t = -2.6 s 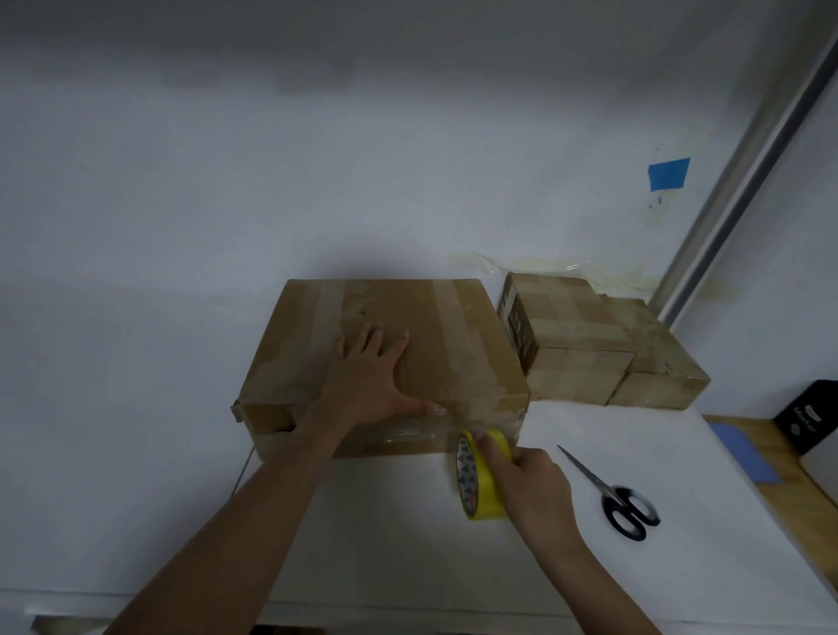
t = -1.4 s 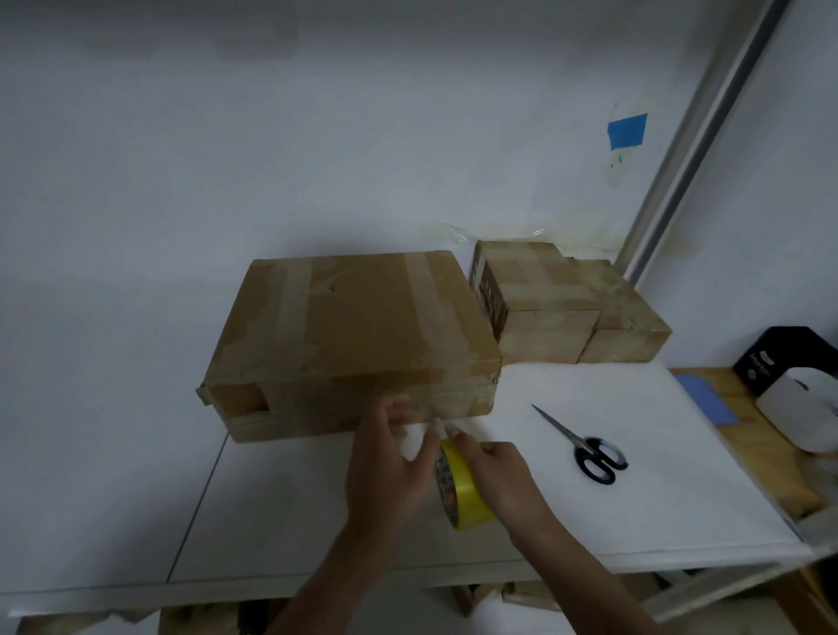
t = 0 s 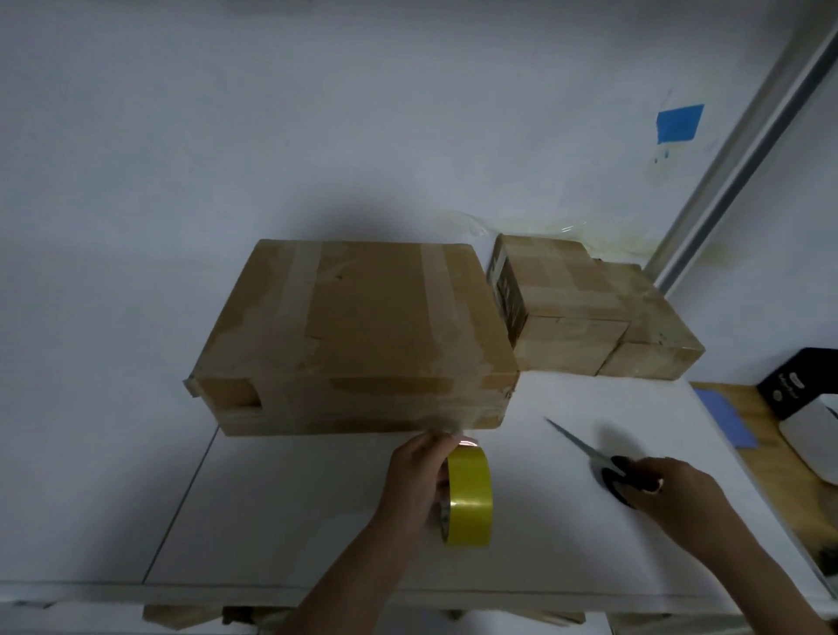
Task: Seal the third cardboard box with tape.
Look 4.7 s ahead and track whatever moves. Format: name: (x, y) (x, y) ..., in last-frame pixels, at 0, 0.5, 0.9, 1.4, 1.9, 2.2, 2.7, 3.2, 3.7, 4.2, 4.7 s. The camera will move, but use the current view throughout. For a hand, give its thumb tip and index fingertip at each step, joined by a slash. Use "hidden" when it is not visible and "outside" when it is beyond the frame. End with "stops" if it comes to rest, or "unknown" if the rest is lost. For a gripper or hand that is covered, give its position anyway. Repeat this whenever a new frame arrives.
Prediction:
yellow tape roll: (466, 495) (464, 500) (465, 500) (464, 499) (444, 524) (437, 478) (422, 469) (426, 470) (433, 465) (430, 478) (439, 445)
black-handled scissors: (609, 465) (561, 400) (524, 407) (493, 403) (516, 423) (520, 458) (575, 426) (512, 360) (497, 377) (559, 404) (578, 460)
left hand: (464, 433)/(462, 449) (464, 439)/(462, 449) (463, 438)/(462, 451) (471, 443)/(471, 447) (468, 478)/(468, 483) (453, 428)/(465, 420) (441, 416)/(436, 391) (439, 415)/(442, 416) (448, 410)/(455, 420) (447, 429)/(458, 421) (429, 393)/(429, 411)
right hand: (610, 480)/(622, 486) (570, 426)/(597, 388) (565, 410)/(565, 386) (533, 403)/(531, 381) (559, 432)/(542, 404) (552, 476)/(546, 444) (540, 438)/(542, 426) (479, 364)/(496, 395) (481, 399)/(487, 396) (548, 412)/(557, 437) (583, 472)/(604, 486)

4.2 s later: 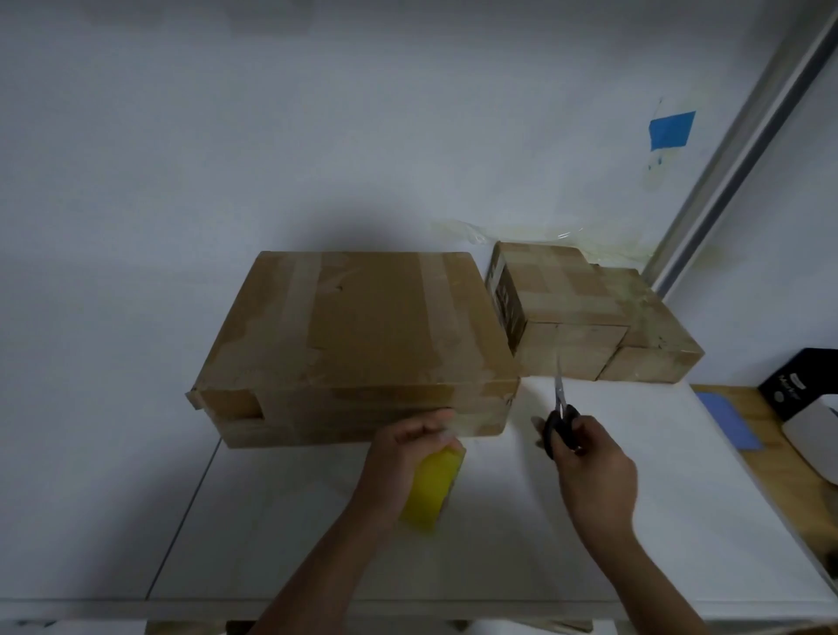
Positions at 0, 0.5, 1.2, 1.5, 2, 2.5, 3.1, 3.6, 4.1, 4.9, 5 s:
large cardboard box: (357, 344) (357, 344) (357, 344) (360, 352) (351, 371) stops
yellow tape roll: (433, 487) (442, 453) (320, 419) (269, 406) (390, 358) (404, 322) (388, 269) (412, 280) (407, 280) (384, 279) (391, 279)
black-handled scissors: (560, 410) (581, 466) (570, 488) (570, 488) (570, 488) (570, 488) hidden hidden hidden hidden hidden
left hand: (450, 437)/(460, 429) (431, 401)/(431, 419) (282, 361)/(281, 359) (226, 360)/(225, 361) (327, 321)/(334, 318) (335, 307)/(345, 303) (321, 263)/(301, 239) (264, 239)/(246, 229) (290, 227)/(283, 229) (274, 255)/(267, 247) (270, 262)/(273, 232)
right hand: (550, 419)/(559, 442) (586, 478)/(608, 491) (501, 399)/(515, 341) (467, 388)/(477, 351) (386, 416)/(407, 369) (424, 338)/(420, 315) (413, 268)/(410, 273) (430, 270)/(442, 257) (402, 262)/(418, 250) (403, 281)/(414, 258) (413, 278)/(419, 251)

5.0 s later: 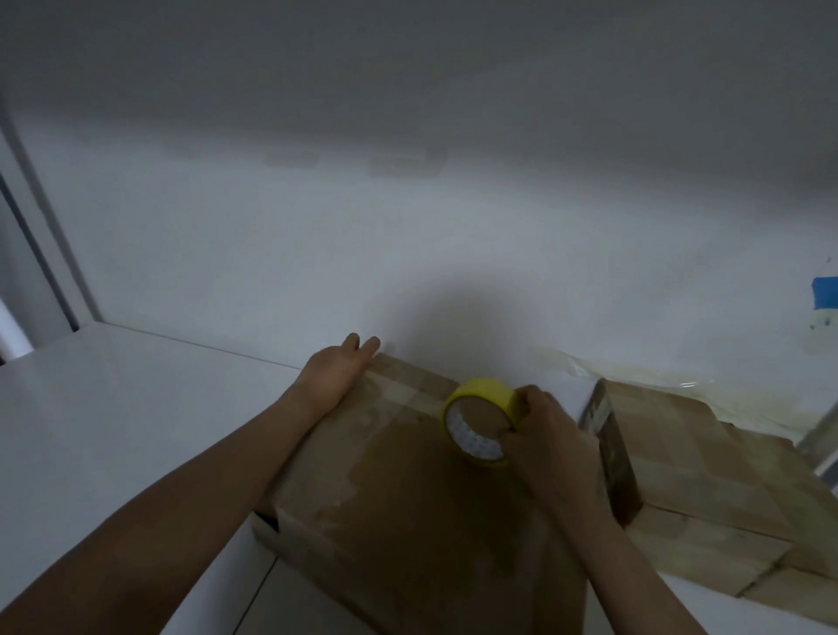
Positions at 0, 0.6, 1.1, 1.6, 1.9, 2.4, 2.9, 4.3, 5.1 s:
large cardboard box: (429, 495) (429, 495) (429, 495) (429, 495) (429, 495) (429, 495) (429, 495) (426, 515) (428, 518)
yellow tape roll: (481, 422) (535, 448) (510, 442) (513, 453) (513, 453) (511, 452) (520, 451) (680, 539) (677, 555)
left hand: (361, 372)/(370, 343) (341, 369)/(350, 350) (332, 352)/(318, 353) (339, 367)/(330, 367) (343, 381)/(338, 381) (329, 360)/(328, 368) (379, 382)/(380, 364) stops
right hand: (507, 426)/(515, 395) (549, 438)/(529, 395) (523, 431)/(509, 392) (522, 448)/(509, 401) (524, 446)/(511, 402) (520, 447)/(511, 401) (533, 465)/(545, 439) (718, 542)/(710, 503) (713, 564)/(707, 519)

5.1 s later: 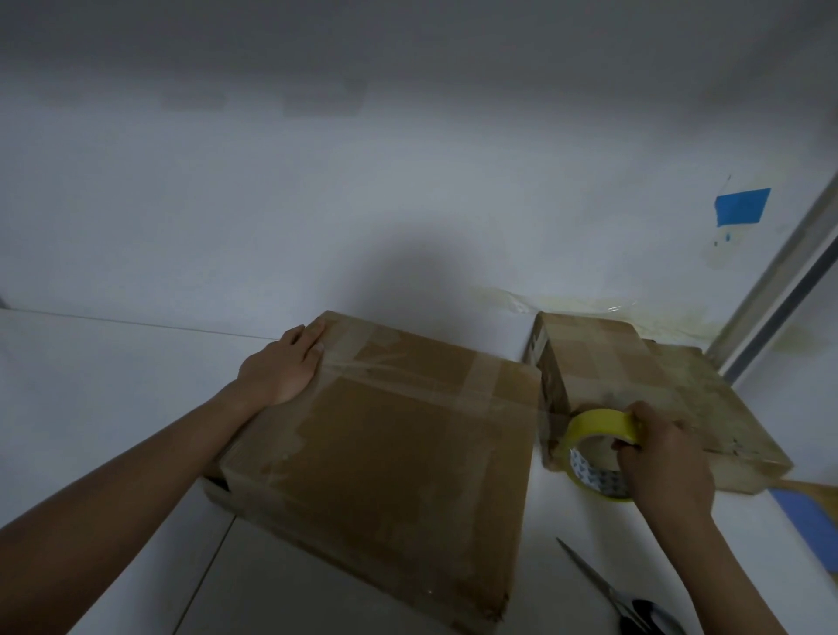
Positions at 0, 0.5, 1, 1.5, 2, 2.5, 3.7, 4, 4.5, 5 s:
large cardboard box: (386, 458) (384, 465) (385, 473) (376, 472) (364, 436) (384, 356) (316, 322) (325, 316) (328, 318) (321, 317)
yellow tape roll: (602, 453) (588, 487) (567, 488) (570, 484) (563, 408) (560, 221) (405, 132) (430, 186) (448, 265) (433, 324)
left hand: (320, 340)/(323, 317) (324, 342)/(328, 320) (249, 381)/(233, 376) (204, 413)/(223, 410) (174, 398)/(204, 408) (240, 424)/(259, 456) (379, 238)/(306, 180) (381, 229)/(314, 181) (368, 224)/(309, 183) (360, 226)/(307, 176)
right hand: (631, 455)/(626, 420) (622, 498)/(618, 474) (588, 500)/(606, 488) (587, 492)/(600, 491) (546, 422)/(531, 406) (528, 251)/(532, 274) (394, 111)/(420, 162) (420, 141)/(470, 190) (416, 202)/(444, 241) (398, 279)/(428, 296)

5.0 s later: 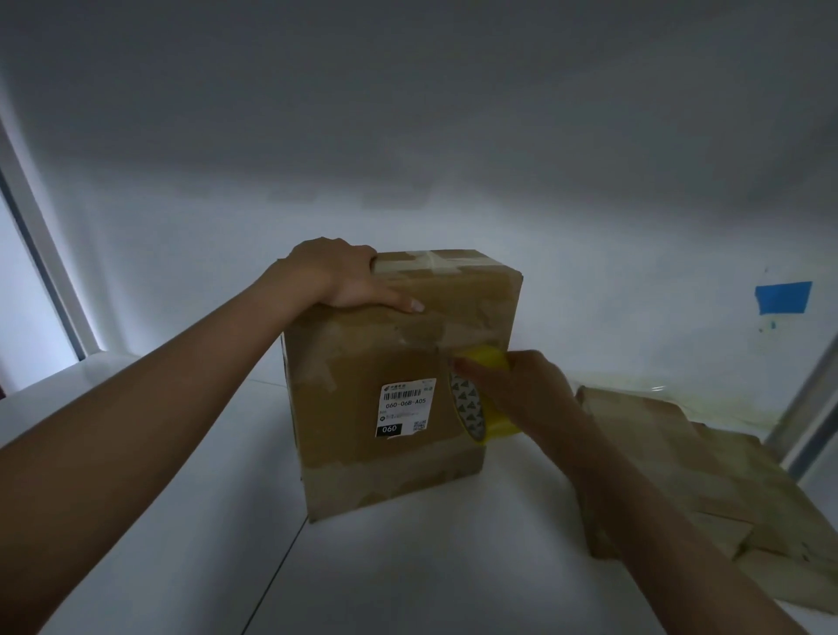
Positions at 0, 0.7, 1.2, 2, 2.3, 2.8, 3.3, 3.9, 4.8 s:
large cardboard box: (397, 382) (393, 375) (386, 372) (380, 375) (381, 375) (394, 376) (399, 393) (395, 437) (425, 551)
yellow tape roll: (482, 393) (450, 371) (448, 486) (433, 516) (431, 527) (440, 515) (457, 495) (476, 509) (484, 538)
left hand: (422, 304)/(379, 260) (412, 285)/(372, 252) (405, 278)/(367, 245) (352, 294)/(348, 252) (303, 343)/(298, 299) (328, 397)/(308, 344) (327, 362)/(316, 344) (320, 381)/(326, 390) (391, 503)/(348, 448)
right hand: (453, 351)/(477, 367) (444, 366)/(437, 388) (441, 449)/(438, 479) (427, 479)/(423, 506) (423, 490)/(420, 512) (429, 475)/(428, 502) (439, 438)/(436, 467) (465, 439)/(461, 461) (480, 471)/(468, 498)

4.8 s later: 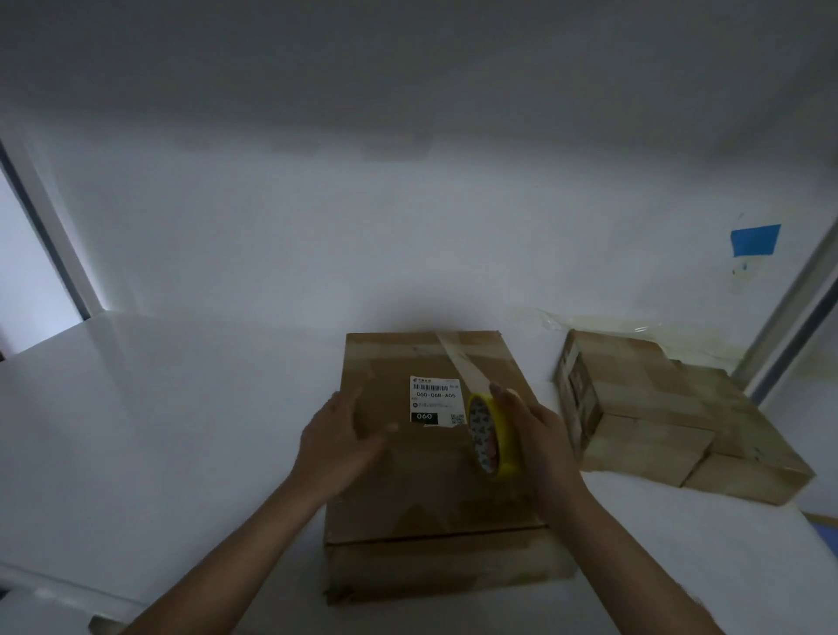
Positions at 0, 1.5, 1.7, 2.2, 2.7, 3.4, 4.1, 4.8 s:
large cardboard box: (439, 458) (445, 473) (445, 474) (451, 471) (453, 471) (454, 470) (449, 472) (450, 476)
yellow tape roll: (494, 435) (513, 497) (519, 501) (526, 604) (551, 599) (535, 629) outside outside
left hand: (410, 417)/(365, 378) (474, 560)/(416, 425) (475, 559)/(415, 426) (475, 554)/(412, 427) (476, 559)/(412, 427) (480, 561)/(413, 425) (464, 560)/(412, 428) outside/(522, 602)
right hand: (490, 381)/(479, 406) (485, 492)/(493, 518) (486, 483)/(498, 519) (471, 527)/(481, 561) (505, 532)/(507, 587) (490, 567)/(489, 603) (488, 594)/outside (533, 560)/(514, 601)

